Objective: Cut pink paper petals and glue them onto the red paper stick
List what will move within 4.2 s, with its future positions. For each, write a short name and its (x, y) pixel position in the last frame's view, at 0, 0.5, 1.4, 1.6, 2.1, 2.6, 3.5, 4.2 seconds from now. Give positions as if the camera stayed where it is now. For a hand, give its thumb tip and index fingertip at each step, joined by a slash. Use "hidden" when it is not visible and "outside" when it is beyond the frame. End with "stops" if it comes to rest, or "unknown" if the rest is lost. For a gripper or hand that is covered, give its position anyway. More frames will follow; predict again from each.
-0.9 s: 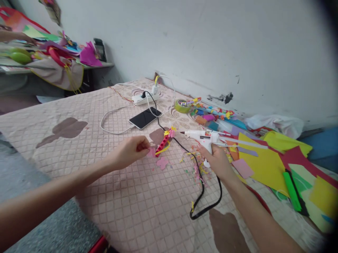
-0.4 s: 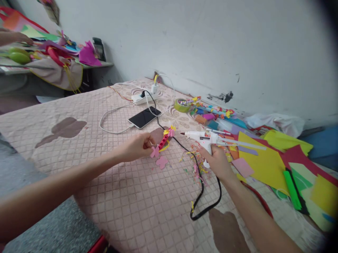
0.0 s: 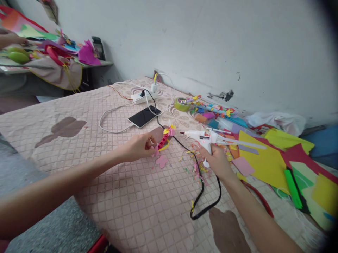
white hot glue gun: (204, 137) (204, 138) (213, 138) (216, 140) (214, 170) (205, 175) (201, 175) (203, 158)
pink paper flower cutout: (162, 162) (162, 162) (163, 161) (164, 162) (161, 167) (160, 170) stops
left hand: (155, 151)/(156, 146) (157, 151)/(158, 145) (163, 162)/(160, 160) (165, 161)/(161, 162) (154, 164)/(159, 165) (154, 167)/(159, 168) stops
right hand: (199, 146)/(201, 154) (198, 146)/(201, 155) (204, 148)/(210, 159) (208, 150)/(213, 163) (209, 184)/(207, 190) (202, 190)/(205, 196) (200, 189)/(198, 192) (198, 171)/(194, 173)

